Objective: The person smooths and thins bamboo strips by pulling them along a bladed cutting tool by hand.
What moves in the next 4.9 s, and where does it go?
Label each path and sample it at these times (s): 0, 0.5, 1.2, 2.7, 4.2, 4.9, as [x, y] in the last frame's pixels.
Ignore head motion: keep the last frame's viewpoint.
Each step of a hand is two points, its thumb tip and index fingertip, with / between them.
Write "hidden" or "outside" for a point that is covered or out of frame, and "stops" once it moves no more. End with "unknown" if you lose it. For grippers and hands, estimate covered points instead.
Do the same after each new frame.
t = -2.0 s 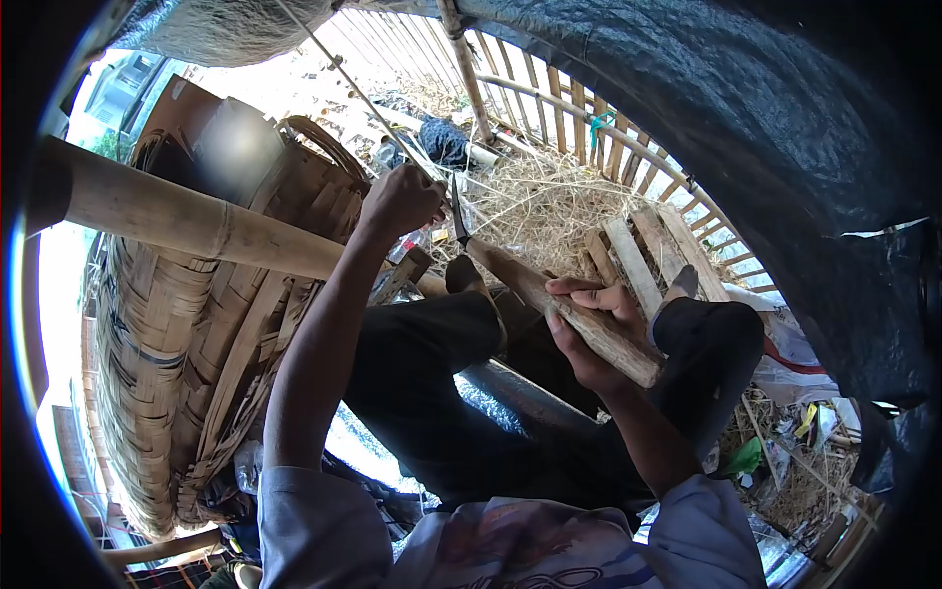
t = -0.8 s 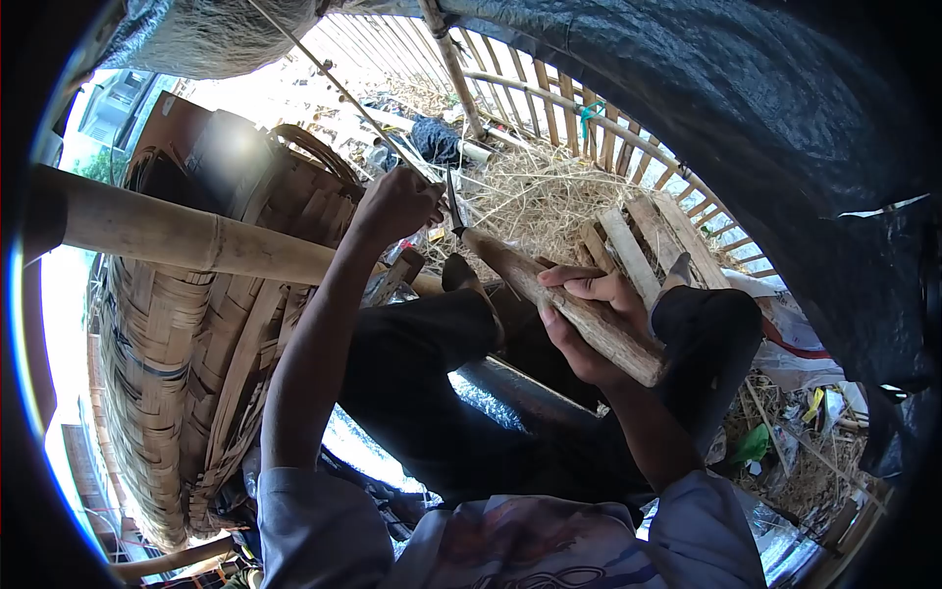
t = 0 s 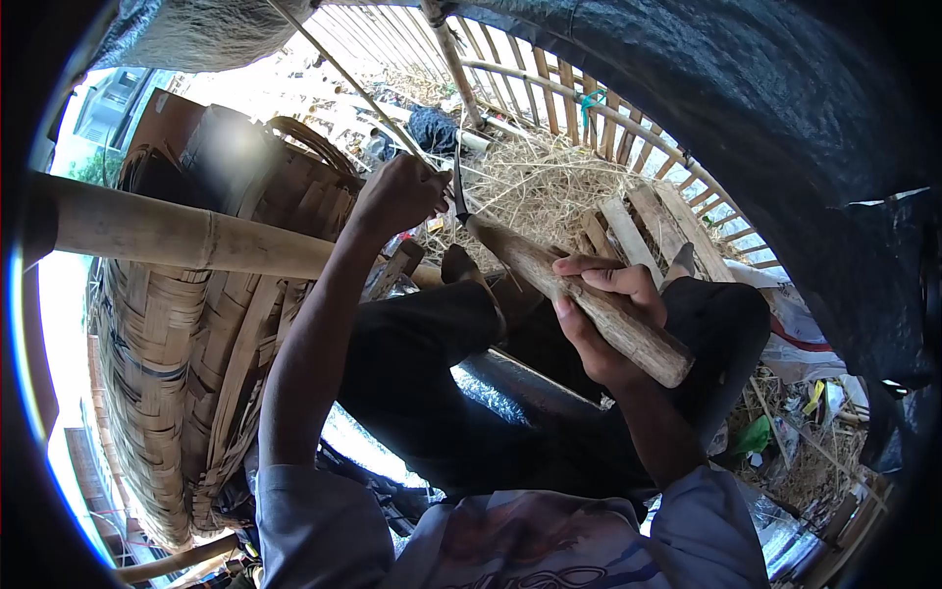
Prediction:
wooden-handled cutting tool: [559, 283] [552, 292] [552, 284] [543, 285] [542, 307] [539, 311]
thin bamboo strip: [403, 138] [399, 140] [399, 145] [399, 150] [427, 178] [421, 176]
left hand: [446, 175]/[441, 202] [444, 177]/[434, 203] [440, 175]/[432, 203] [438, 176]/[431, 205] [433, 167]/[426, 193] [416, 178]/[424, 189]
right hand: [560, 299]/[592, 280] [544, 301]/[571, 281] [555, 301]/[583, 282] [543, 293]/[564, 280] [536, 304]/[547, 295] [528, 315]/[535, 304]

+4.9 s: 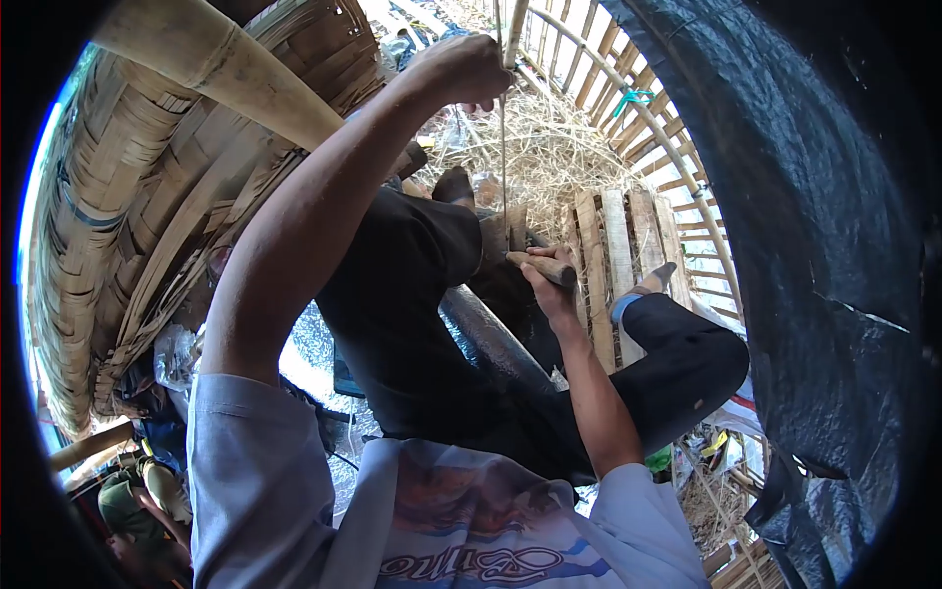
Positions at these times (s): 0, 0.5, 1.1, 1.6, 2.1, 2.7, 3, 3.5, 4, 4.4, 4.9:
thin bamboo strip: [502, 81] [486, 78] [482, 76] [481, 76] [478, 80] [478, 84] [481, 84] stops
left hand: [497, 80]/[495, 95] [479, 73]/[477, 88] [479, 75]/[474, 93] [482, 70]/[472, 87] [479, 69]/[470, 89] [488, 70]/[467, 89] [496, 69]/[471, 89] [485, 64]/[477, 86] [484, 72]/[479, 89] [488, 67]/[474, 87] [484, 68]/[471, 88]

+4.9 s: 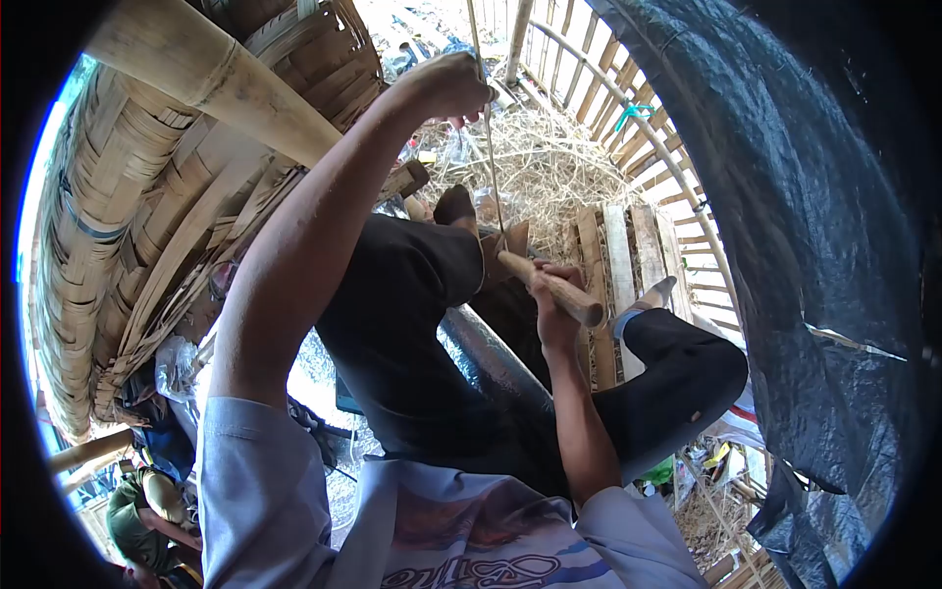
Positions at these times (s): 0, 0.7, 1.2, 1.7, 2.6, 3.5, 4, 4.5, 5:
wooden-handled cutting tool: [545, 283] [546, 279] [536, 291] [537, 289] [563, 283] [596, 293] [520, 374] [510, 411] [533, 503]
thin bamboo strip: [486, 100] [489, 104] [485, 104] [492, 107] [494, 116] [497, 111] [470, 122] [464, 128] [529, 204]
left hand: [486, 90]/[473, 110] [497, 96]/[473, 111] [490, 92]/[474, 115] [488, 96]/[479, 116] [505, 127]/[482, 135] [512, 70]/[505, 89] [484, 65]/[466, 43] [485, 58]/[470, 31] [513, 74]/[533, 60]
right hand: [536, 276]/[545, 272] [538, 274]/[545, 271] [525, 280]/[531, 278] [523, 280]/[530, 277] [556, 266]/[559, 264] [576, 273]/[586, 269] [479, 373]/[484, 348] [456, 398]/[456, 380] [478, 451]/[484, 472]

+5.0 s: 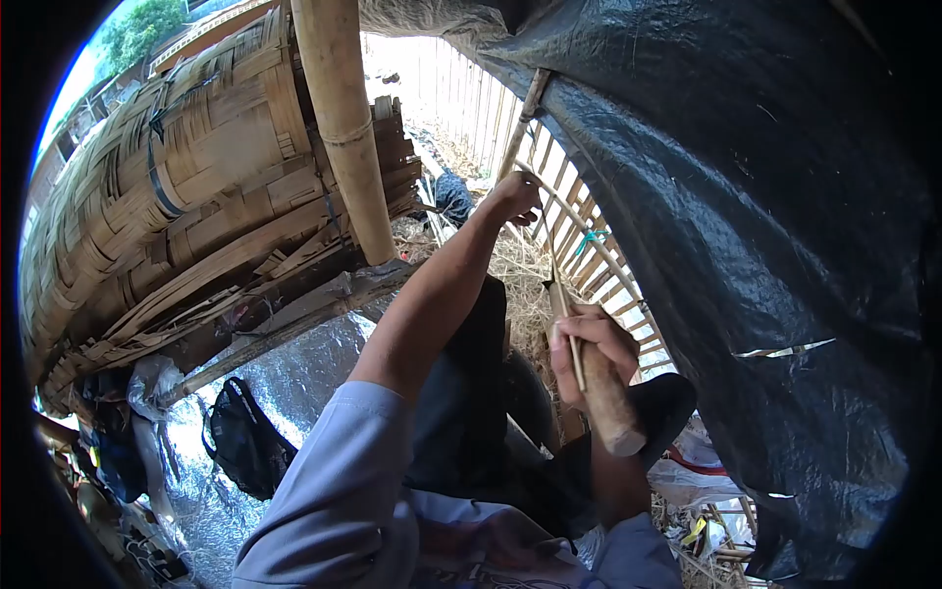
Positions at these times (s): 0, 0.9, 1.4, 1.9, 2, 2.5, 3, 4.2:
wooden-handled cutting tool: [586, 353] [654, 214] [655, 278] [637, 264] [631, 264] [629, 268] [630, 270] [630, 286]
thin bamboo strip: [551, 250] [563, 187] [554, 165] [454, 186] [463, 192] [531, 167] [536, 166] [524, 156]
left hand: [532, 193]/[541, 186] [568, 193]/[575, 182] outside outside outside [519, 101]/[521, 141] [551, 169]/[549, 196] [534, 155]/[533, 152]
right hand: [551, 333]/[563, 324] [611, 200]/[618, 174] [641, 258]/[645, 257] [613, 254]/[618, 253] [606, 257]/[612, 254] [605, 260]/[606, 259] [621, 251]/[622, 249] [622, 268]/[625, 266]

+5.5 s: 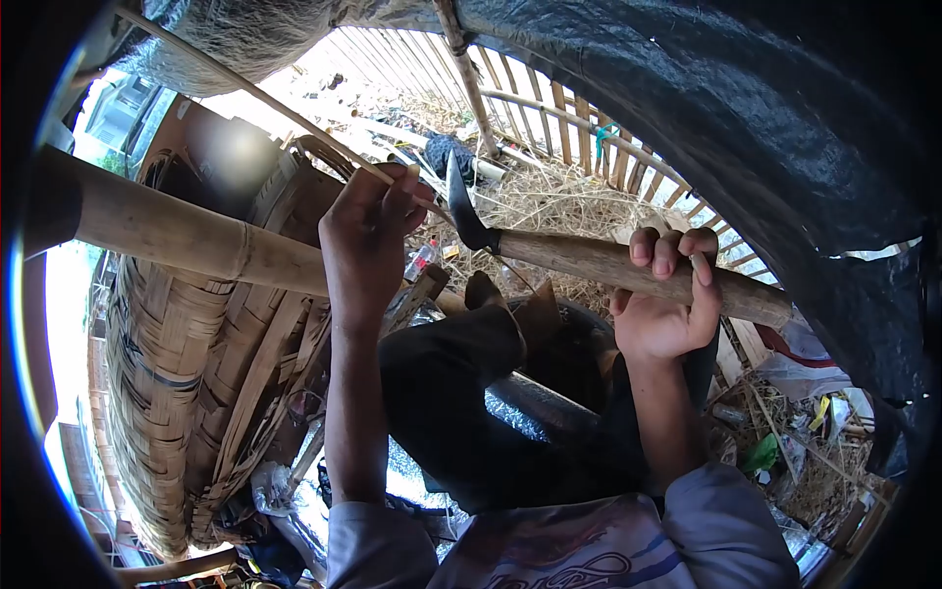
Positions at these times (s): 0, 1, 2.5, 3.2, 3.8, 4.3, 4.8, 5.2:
wooden-handled cutting tool: [611, 265] [602, 290] [573, 310] [579, 315] [578, 313] [583, 333] [582, 340] [580, 348]
thin bamboo strip: [375, 172] [366, 178] [367, 195] [367, 197] [356, 214] [360, 211] [363, 208] [359, 199]
left hand: [408, 177]/[415, 178] [396, 174]/[402, 180] [372, 181]/[374, 171] [368, 182]/[371, 175] [369, 207]/[369, 203] [379, 209]/[374, 205] [381, 206]/[378, 203] [380, 200]/[375, 199]
right hand: [706, 269]/[688, 246] [611, 282]/[618, 273] [554, 305]/[559, 306] [561, 314]/[565, 308] [570, 311]/[576, 299] [591, 341]/[603, 323] [591, 350]/[603, 334] [571, 353]/[583, 336]

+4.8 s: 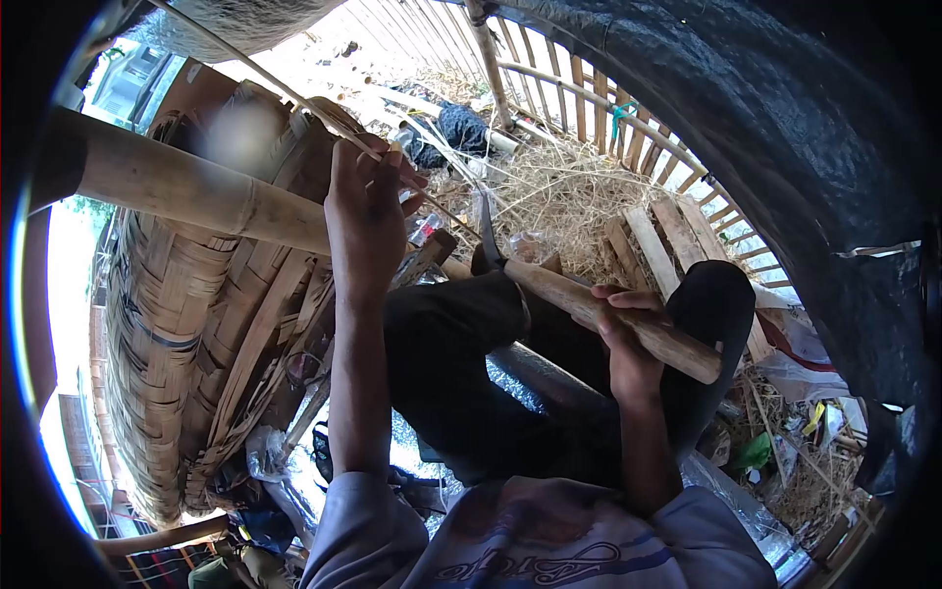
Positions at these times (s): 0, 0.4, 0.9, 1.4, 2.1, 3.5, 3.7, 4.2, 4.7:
wooden-handled cutting tool: [592, 308] [588, 317] [586, 303] [589, 297] [575, 319] [573, 310] [569, 310] [568, 303] [552, 282]
right hand: [601, 318]/[614, 303] [580, 321]/[593, 305] [581, 307]/[595, 294] [591, 304]/[607, 295] [553, 314]/[564, 305] [550, 303]/[555, 300] [548, 302]/[553, 300] [549, 295]/[555, 292] [572, 310]/[587, 294]

